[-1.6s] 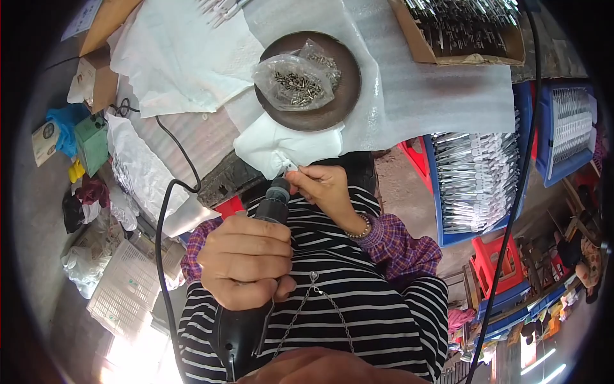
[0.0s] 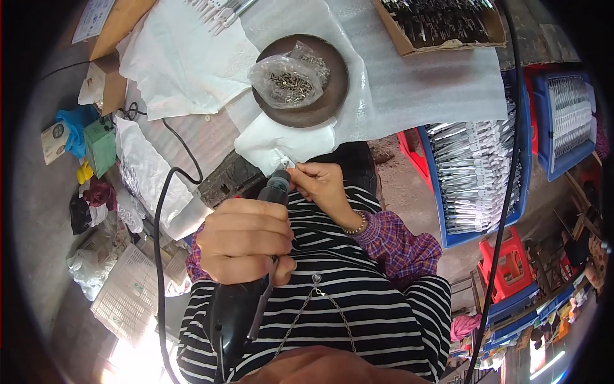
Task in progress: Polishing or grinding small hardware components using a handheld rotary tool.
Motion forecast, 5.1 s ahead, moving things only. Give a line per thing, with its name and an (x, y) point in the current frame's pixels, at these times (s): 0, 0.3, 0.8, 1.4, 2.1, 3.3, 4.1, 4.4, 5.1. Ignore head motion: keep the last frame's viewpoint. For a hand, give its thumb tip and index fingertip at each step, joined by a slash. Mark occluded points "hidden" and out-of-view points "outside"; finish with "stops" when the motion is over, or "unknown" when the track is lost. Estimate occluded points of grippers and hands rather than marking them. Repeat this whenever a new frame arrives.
black corded electric screwdriver: (247, 274) (235, 275) (176, 280) (165, 270) (197, 249) (185, 255) (249, 196) (270, 187) (215, 323)
metal drawing compass with white head: (286, 163) (286, 161) (292, 167) (245, 11) (246, 20) stops
metal drawing compass with white head: hidden hidden hidden hidden (127, 203) (154, 192) (306, 175) (306, 179) (308, 181)
left hand: (296, 255)/(270, 258) (289, 254)/(256, 259) (222, 276)/(184, 265) (182, 268)/(166, 253) (207, 253)/(197, 245) (200, 256)/(188, 246) (287, 214)/(279, 184) (299, 212)/(293, 171) (261, 333)/(220, 311)
right hand: (289, 170)/(288, 184) (289, 168)/(291, 185) (293, 175)/(294, 184) (262, 2)/outside (137, 150)/(134, 156) (169, 165)/(166, 152) (307, 188)/(303, 179) (305, 190)/(302, 191) (308, 191)/(307, 202)

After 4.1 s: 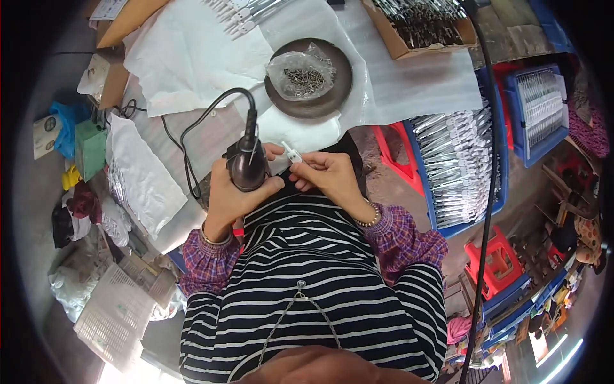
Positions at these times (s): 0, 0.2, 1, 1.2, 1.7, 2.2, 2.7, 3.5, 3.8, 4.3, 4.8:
black corded electric screwdriver: (247, 166) (265, 160) (218, 256) (241, 263) (244, 250) (268, 257) (261, 266) (279, 263) (282, 260) (263, 274) (156, 291)
metal drawing compass with white head: (294, 156) (294, 161) (296, 161) (295, 162) (294, 165) (294, 167) (294, 163) (294, 165) (291, 165) (295, 161) (265, 95)
left hand: (281, 182)/(274, 155) (290, 182)/(284, 146) (264, 278)/(227, 233) (292, 273)/(253, 252) (292, 269)/(257, 247) (315, 251)/(287, 252) (314, 257)/(281, 253) (325, 248)/(300, 253) (328, 246)/(304, 250) (321, 243)/(293, 243) (190, 289)/(160, 273)
right hand: (295, 167)/(290, 163) (293, 170)/(290, 173) (296, 170)/(295, 181) (295, 170)/(292, 181) (294, 173)/(292, 185) (294, 174)/(294, 189) (294, 172)/(294, 186) (294, 173)/(293, 188) (293, 173)/(293, 190) (297, 167)/(298, 185) (286, 100)/(277, 90)

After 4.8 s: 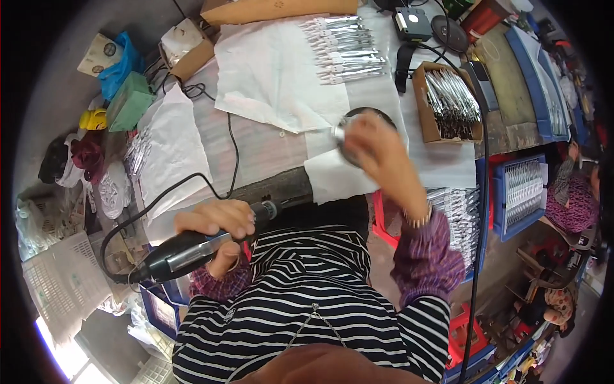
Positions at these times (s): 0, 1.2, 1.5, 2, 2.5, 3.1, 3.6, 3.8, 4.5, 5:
black corded electric screwdriver: (197, 248) (222, 195) (215, 210) (208, 249) (210, 257) (207, 254) (202, 254) (208, 249) (307, 200) (336, 198)
metal drawing compass with white head: (341, 134) (364, 89) stops
metal drawing compass with white head: hidden hidden hidden hidden (143, 168) (141, 173) (119, 177) (176, 163) (355, 201) (356, 206)
left hand: (240, 256)/(212, 231) (230, 188)/(222, 169) (226, 210)/(214, 193) (248, 248)/(228, 234) (233, 257)/(218, 249) (224, 255)/(215, 248) (222, 253)/(210, 245) (231, 250)/(218, 242) (334, 220)/(332, 201) (350, 223)/(353, 196)
right hand: (353, 144)/(349, 135) (294, 174)/(284, 172) (285, 185)/(282, 181) (255, 189)/(241, 191) (171, 150)/(161, 144) (159, 155)/(153, 150) (145, 157)/(141, 149) (209, 132)/(208, 128) (350, 209)/(343, 204) (349, 214)/(342, 216)

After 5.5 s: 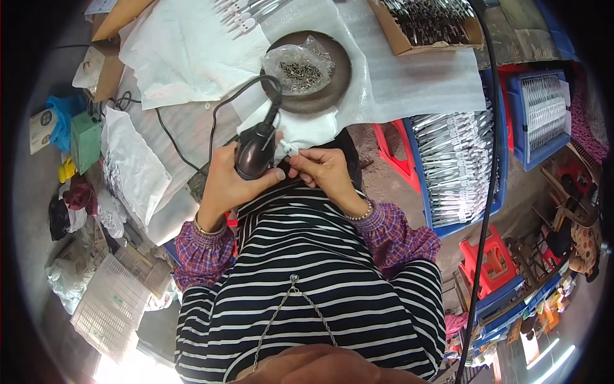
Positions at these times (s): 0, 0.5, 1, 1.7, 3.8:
black corded electric screwdriver: (255, 152) (205, 244) (222, 244) (239, 249) (287, 238)
left hand: (278, 175)/(272, 147) (254, 268)/(216, 226) (282, 252)/(240, 237) (294, 241)/(255, 235) (311, 234)/(295, 217)
right hand: (291, 158)/(290, 169) (289, 160)/(289, 171) (287, 163)/(287, 177) (288, 165)/(288, 180) (288, 144)/(288, 159)

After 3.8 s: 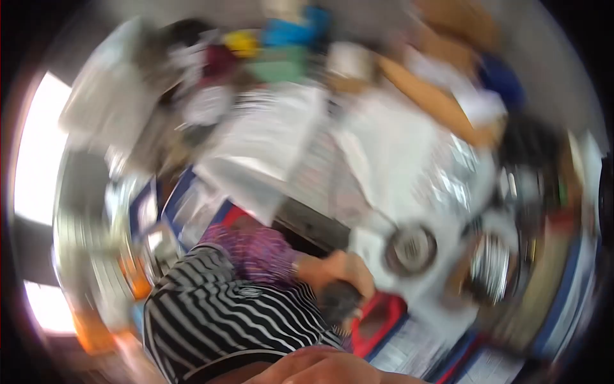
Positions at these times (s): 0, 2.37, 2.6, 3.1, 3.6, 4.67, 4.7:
black corded electric screwdriver: (338, 302) (301, 206) (312, 206) (307, 202) (304, 220) (279, 210) (278, 210)
metal drawing compass with white head: hidden (452, 220) (455, 209) (461, 209) stops
left hand: (352, 313)/(358, 299) (324, 231)/(321, 207) (331, 231)/(329, 208) (336, 229)/(333, 208) (324, 240)/(320, 226) (296, 225)/(294, 214) (295, 225)/(293, 214)
right hand: (348, 256)/(339, 263) (453, 227)/(458, 221) (455, 214)/(459, 209) (453, 201)/(455, 196) (347, 141)/(341, 139) (285, 124)/(286, 119) (284, 124)/(285, 119)

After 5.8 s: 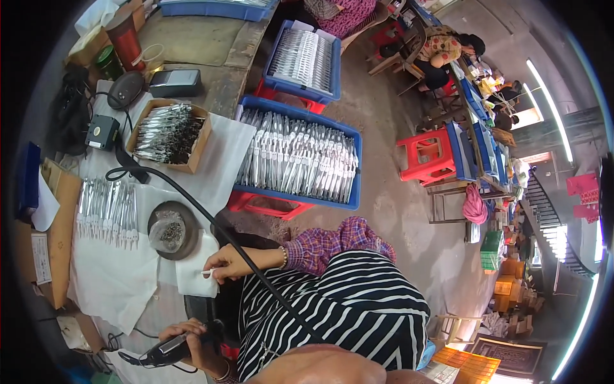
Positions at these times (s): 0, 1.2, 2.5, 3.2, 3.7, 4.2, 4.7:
black corded electric screwdriver: (175, 348) (178, 324) (182, 325) stops
metal drawing compass with white head: (210, 273) (216, 275) (221, 277) stops
left hand: (192, 333)/(176, 330) (197, 310)/(182, 307) stops
right hand: (214, 278)/(207, 276) (216, 283)/(213, 283) (221, 286)/(219, 286) stops

